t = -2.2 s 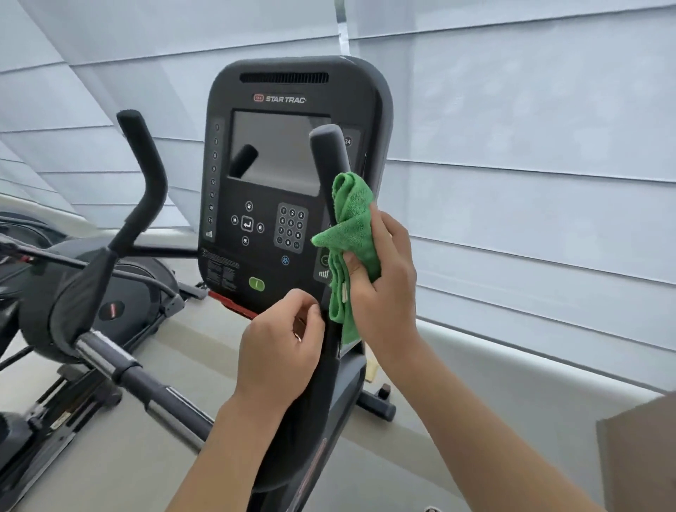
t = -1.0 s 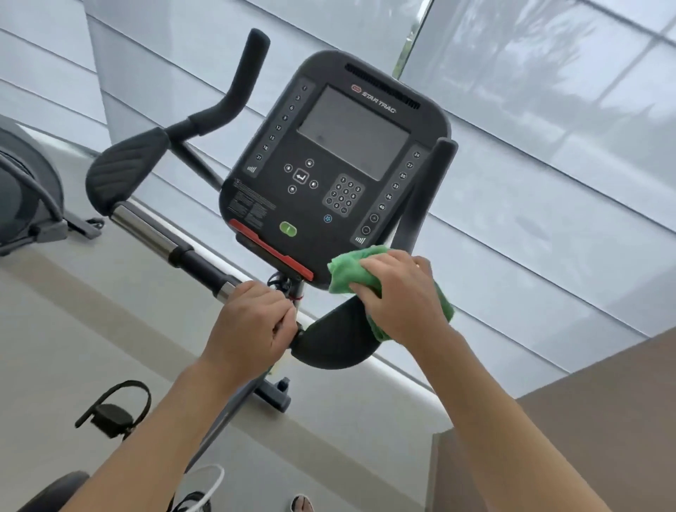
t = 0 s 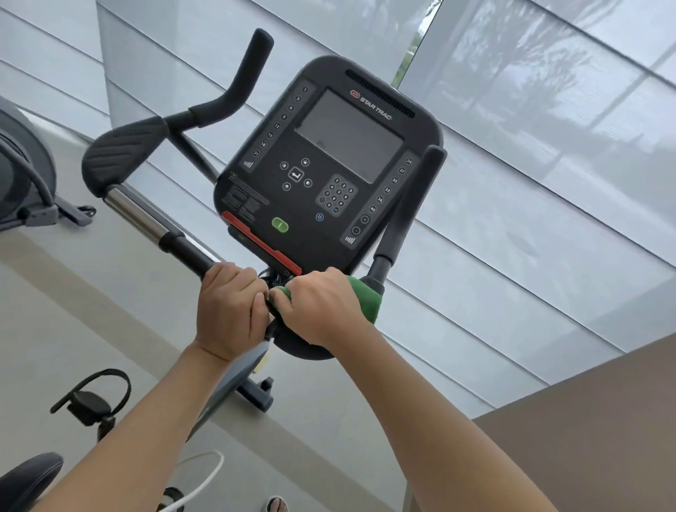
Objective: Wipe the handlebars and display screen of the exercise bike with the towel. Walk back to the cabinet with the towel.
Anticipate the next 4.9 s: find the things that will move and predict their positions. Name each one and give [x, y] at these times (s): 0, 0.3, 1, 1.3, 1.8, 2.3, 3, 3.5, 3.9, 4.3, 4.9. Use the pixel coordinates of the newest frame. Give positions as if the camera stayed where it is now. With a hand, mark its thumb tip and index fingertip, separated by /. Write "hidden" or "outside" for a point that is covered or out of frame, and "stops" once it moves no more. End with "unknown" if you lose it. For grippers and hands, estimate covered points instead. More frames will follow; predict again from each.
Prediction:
green towel: [354, 298] [326, 314] [341, 308] [332, 309] [389, 301] [351, 380] [346, 393] [405, 351] [405, 284] [338, 314] outside
left hand: [258, 283]/[255, 298] [257, 284]/[253, 304] [262, 286]/[259, 304] [258, 286]/[259, 304] [276, 294]/[268, 305] [348, 314]/[349, 291] [337, 308]/[348, 288] [385, 335]/[392, 295] [386, 289]/[393, 269] [328, 336]/[332, 316] outside
right hand: [277, 283]/[306, 312] [283, 289]/[293, 311] [312, 290]/[318, 295] [322, 328]/[321, 314] [386, 311]/[395, 280] [362, 370]/[376, 346] [356, 377]/[356, 354] [407, 340]/[418, 322] [407, 290]/[414, 265] [349, 326]/[336, 286] outside

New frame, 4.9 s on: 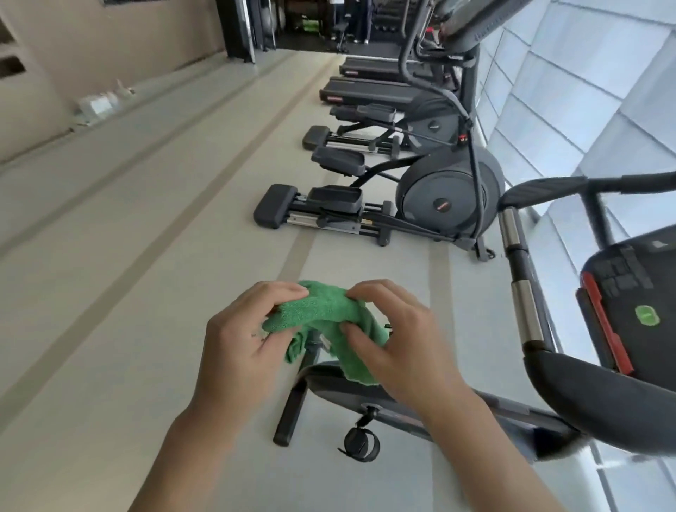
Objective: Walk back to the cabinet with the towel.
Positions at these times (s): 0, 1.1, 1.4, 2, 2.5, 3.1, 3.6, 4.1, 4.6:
green towel: [330, 317] [100, 251] [104, 209] [115, 157] [81, 150] outside outside [6, 80] outside
left hand: [292, 322]/[300, 296] outside/[1, 272] outside/[1, 226] [16, 176]/[18, 167] outside outside outside outside outside
right hand: [350, 325]/[348, 297] [118, 244]/[112, 234] [121, 204]/[115, 195] [130, 156]/[125, 150] [96, 148]/[89, 142] outside outside [16, 77]/[11, 74] [3, 73]/outside

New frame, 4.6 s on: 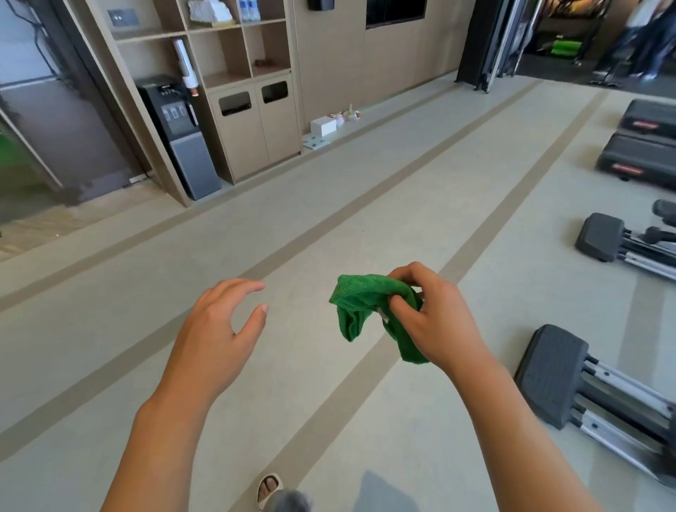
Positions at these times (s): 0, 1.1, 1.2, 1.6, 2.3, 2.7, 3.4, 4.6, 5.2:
green towel: [377, 301] [224, 184] [234, 171] [282, 132] [318, 111] [300, 85] [270, 79] [267, 60] [225, 55]
left hand: [261, 307]/[264, 289] [212, 186]/[206, 164] [225, 173]/[223, 161] [266, 127]/[271, 123] [310, 119]/[309, 101] [290, 86]/[292, 82] [260, 80]/[263, 73] [259, 59]/[258, 57] [217, 54]/[217, 52]
right hand: [398, 301]/[391, 293] [235, 181]/[231, 176] [245, 171]/[240, 165] [289, 133]/[287, 126] [325, 117]/[325, 108] [306, 94]/[306, 83] [274, 80]/[274, 79] [270, 61]/[270, 58] [230, 58]/[228, 53]

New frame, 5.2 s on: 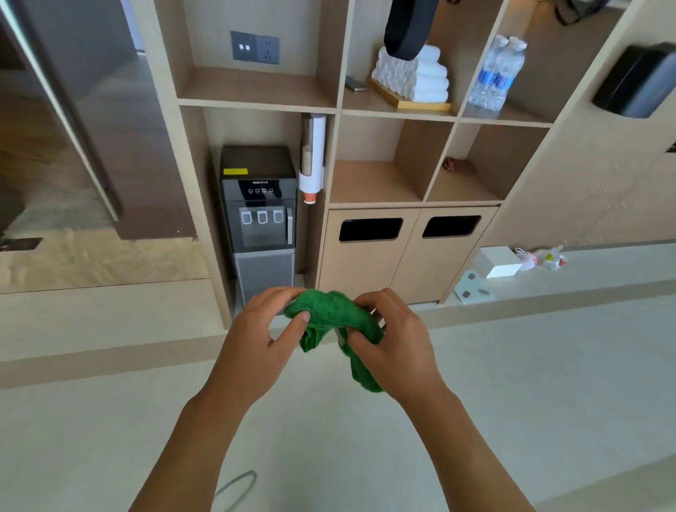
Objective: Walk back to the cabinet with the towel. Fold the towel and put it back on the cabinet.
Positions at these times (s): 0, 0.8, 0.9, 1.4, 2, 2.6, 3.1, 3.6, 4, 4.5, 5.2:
green towel: [336, 321] [307, 191] [307, 181] [315, 155] [287, 98] [270, 66] [267, 82] [267, 71] [256, 60] [255, 79] [249, 93]
left hand: [303, 314]/[312, 298] [286, 187]/[290, 178] [288, 176]/[291, 168] [297, 145]/[304, 140] [274, 76]/[280, 81] [255, 43]/[258, 48] [250, 61]/[247, 60] [264, 76]/[263, 71] [244, 43]/[240, 56] [222, 35]/[224, 45] [232, 45]/[232, 53]
right hand: [350, 329]/[353, 310] [318, 199]/[314, 185] [319, 189]/[315, 176] [319, 163]/[317, 150] [290, 97]/[291, 83] [284, 49]/[286, 49] [277, 66]/[279, 59] [270, 77]/[267, 73] [270, 67]/[261, 60] [265, 51]/[265, 50] [258, 83]/[263, 83]

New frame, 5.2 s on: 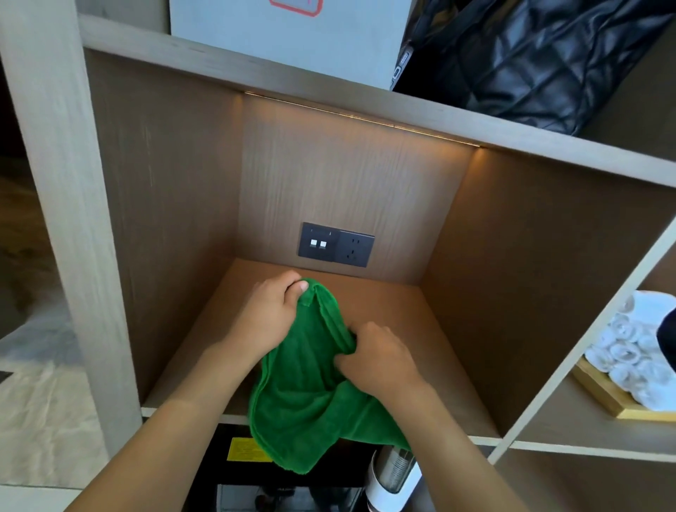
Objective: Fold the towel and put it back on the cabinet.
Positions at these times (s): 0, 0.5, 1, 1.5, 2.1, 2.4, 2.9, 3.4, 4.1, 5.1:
green towel: [314, 382] [336, 382] [333, 391] [321, 396] [329, 399] [329, 400] [332, 394] [329, 396] [337, 396] [331, 395]
left hand: [301, 281]/[297, 296] [279, 283]/[277, 298] [311, 347]/[319, 331] [296, 334]/[286, 319] [270, 307]/[272, 310] [270, 307]/[273, 311] [265, 291]/[269, 293] [268, 298]/[271, 302] [260, 298]/[263, 304] [272, 304]/[268, 293]
right hand: [336, 358]/[345, 353] [400, 363]/[396, 358] [366, 342]/[363, 328] [350, 366]/[349, 336] [386, 334]/[386, 335] [391, 335]/[385, 332] [395, 332]/[386, 325] [387, 325]/[381, 327] [401, 322]/[396, 319] [391, 313]/[390, 314]

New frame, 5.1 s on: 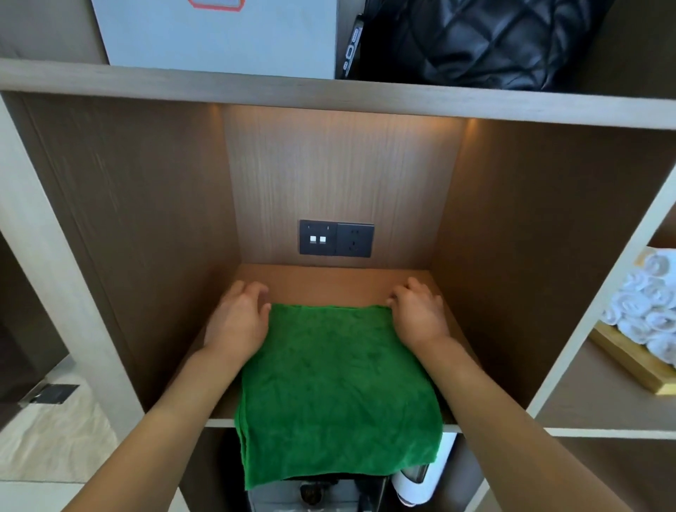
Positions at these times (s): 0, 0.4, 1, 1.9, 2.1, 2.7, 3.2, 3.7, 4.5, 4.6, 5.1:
green towel: [338, 391] [330, 387] [338, 398] [337, 399] [333, 396] [328, 393] [332, 390] [328, 400] [336, 399] [336, 403] [341, 384]
left hand: [269, 306]/[266, 296] [273, 363]/[281, 337] [305, 382]/[298, 341] [324, 390]/[316, 344] [326, 381]/[319, 338] [322, 377]/[313, 335] [321, 378]/[313, 337] [318, 395]/[312, 349] [323, 386]/[318, 344] [324, 388]/[319, 346] [322, 365]/[319, 329]
right hand: [394, 302]/[394, 303] [356, 352]/[363, 328] [371, 383]/[377, 342] [346, 450]/[364, 378] [344, 412]/[363, 358] [353, 430]/[376, 370] [353, 354]/[360, 323] [338, 392]/[337, 353] [370, 402]/[368, 358] [378, 408]/[377, 362] [382, 375]/[381, 341]

